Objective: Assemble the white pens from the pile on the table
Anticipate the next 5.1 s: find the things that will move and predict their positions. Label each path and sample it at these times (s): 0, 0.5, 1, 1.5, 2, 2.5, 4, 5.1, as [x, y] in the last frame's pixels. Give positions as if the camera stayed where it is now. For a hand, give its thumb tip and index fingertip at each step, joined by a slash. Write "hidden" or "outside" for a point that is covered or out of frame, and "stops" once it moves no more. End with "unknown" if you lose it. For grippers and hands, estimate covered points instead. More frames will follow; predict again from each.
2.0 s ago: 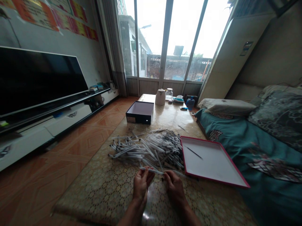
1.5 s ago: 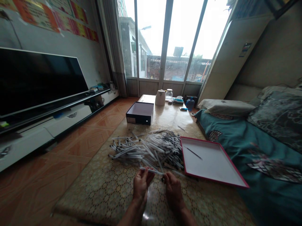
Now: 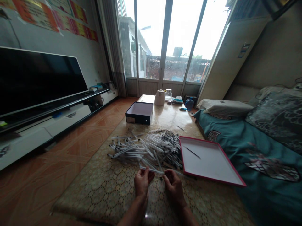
white pen: [152, 170] [146, 168] [148, 155] hidden hidden hidden hidden hidden
left hand: [149, 167]/[147, 170] [143, 165]/[142, 168] [146, 154]/[145, 155] [134, 163]/[133, 161] [132, 160]/[133, 157] [150, 175]/[152, 174] [143, 168]/[143, 166] [146, 171]/[146, 170]
right hand: [164, 175]/[164, 173] [166, 174]/[165, 176] [176, 155]/[177, 157] [172, 161]/[172, 157] [170, 173]/[167, 169] [159, 176]/[157, 173] [164, 167]/[163, 176] [164, 176]/[163, 178]

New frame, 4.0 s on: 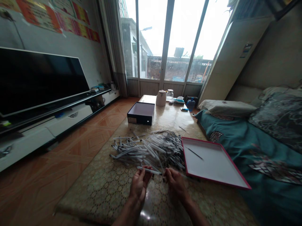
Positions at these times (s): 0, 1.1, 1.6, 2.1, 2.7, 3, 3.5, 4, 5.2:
white pen: [149, 171] [153, 173] [154, 175] [153, 174] [154, 174] [154, 174] [153, 174] [144, 164] hidden
left hand: [146, 169]/[145, 167] [149, 172]/[149, 171] [149, 172]/[150, 172] [148, 172]/[149, 171] [149, 171]/[149, 172] [149, 171]/[149, 172] [149, 171]/[149, 172] [140, 163]/[141, 164] [132, 159]/[134, 156]
right hand: [168, 168]/[166, 177] [167, 177]/[166, 179] [166, 179]/[165, 179] [166, 178]/[165, 176] [167, 178]/[164, 180] [167, 178]/[164, 182] [167, 179]/[165, 178] [182, 168]/[181, 169] [173, 174]/[170, 172]

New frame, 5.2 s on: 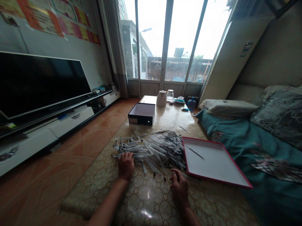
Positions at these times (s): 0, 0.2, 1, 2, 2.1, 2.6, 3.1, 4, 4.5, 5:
white pen: hidden hidden [155, 180] [145, 163] [149, 167] [149, 175] [152, 176] stops
left hand: [133, 158]/[135, 155] [134, 158]/[137, 156] [158, 183]/[157, 182] [147, 157]/[150, 158] [152, 160]/[153, 160] [147, 172]/[146, 172] [149, 173]/[148, 172] stops
right hand: [173, 173]/[170, 171] [173, 173]/[170, 171] [162, 185]/[161, 187] [174, 169]/[174, 172] [171, 168]/[170, 166] [167, 191]/[167, 202] [166, 178]/[163, 186] [166, 178]/[164, 184] [165, 179]/[164, 182] [164, 179]/[163, 177]

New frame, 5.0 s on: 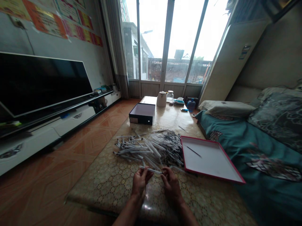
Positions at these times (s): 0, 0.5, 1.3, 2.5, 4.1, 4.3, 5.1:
white pen: [152, 169] [152, 170] [152, 169] [154, 160] hidden hidden hidden
white pen: hidden hidden hidden hidden [153, 179] [152, 180] [148, 168]
left hand: [149, 167]/[148, 169] [149, 167]/[148, 169] [148, 168]/[147, 169] [153, 160]/[152, 159] [153, 182]/[155, 180] [155, 187]/[157, 185] [149, 161]/[151, 161]
right hand: [163, 174]/[161, 172] [164, 174]/[161, 176] [164, 174]/[162, 174] [180, 158]/[180, 157] [160, 184]/[158, 185] unknown

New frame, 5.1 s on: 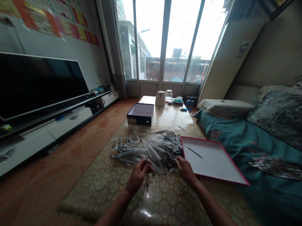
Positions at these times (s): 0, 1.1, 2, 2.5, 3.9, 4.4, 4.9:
white pen: [147, 173] [154, 176] [153, 176] [153, 175] [153, 176] [147, 171] [153, 153]
left hand: [148, 165]/[150, 164] [151, 174]/[150, 175] [151, 173]/[149, 174] [151, 173]/[149, 174] [151, 174]/[150, 175] [145, 169]/[145, 171] [154, 154]/[152, 153]
right hand: [177, 159]/[177, 163] [166, 178]/[165, 186] [167, 179]/[164, 183] [166, 180]/[164, 179] [166, 181]/[165, 182] [177, 172]/[177, 173] [181, 149]/[182, 150]

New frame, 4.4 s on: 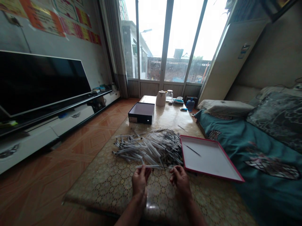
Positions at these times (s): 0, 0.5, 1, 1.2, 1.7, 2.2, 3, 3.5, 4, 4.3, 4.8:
white pen: [147, 166] [153, 150] hidden hidden hidden hidden hidden hidden hidden hidden hidden
white pen: hidden hidden hidden hidden [154, 171] [154, 178] [155, 160] [154, 168] stops
white pen: hidden hidden hidden hidden [127, 164] [123, 177] stops
left hand: [145, 165]/[145, 166] [153, 150]/[152, 150] [135, 160]/[137, 156] [132, 160]/[135, 158] [156, 176]/[159, 174] [154, 182]/[153, 181] [157, 155]/[159, 157] [151, 167]/[151, 166] stops
right hand: [175, 167]/[175, 169] [180, 147]/[181, 148] [172, 163]/[171, 163] [167, 169]/[165, 170] [159, 176]/[157, 174] [160, 182]/[161, 185] [171, 148]/[170, 148] [166, 169]/[165, 179] [165, 172]/[165, 171] [166, 172]/[165, 175] [166, 172]/[165, 174]

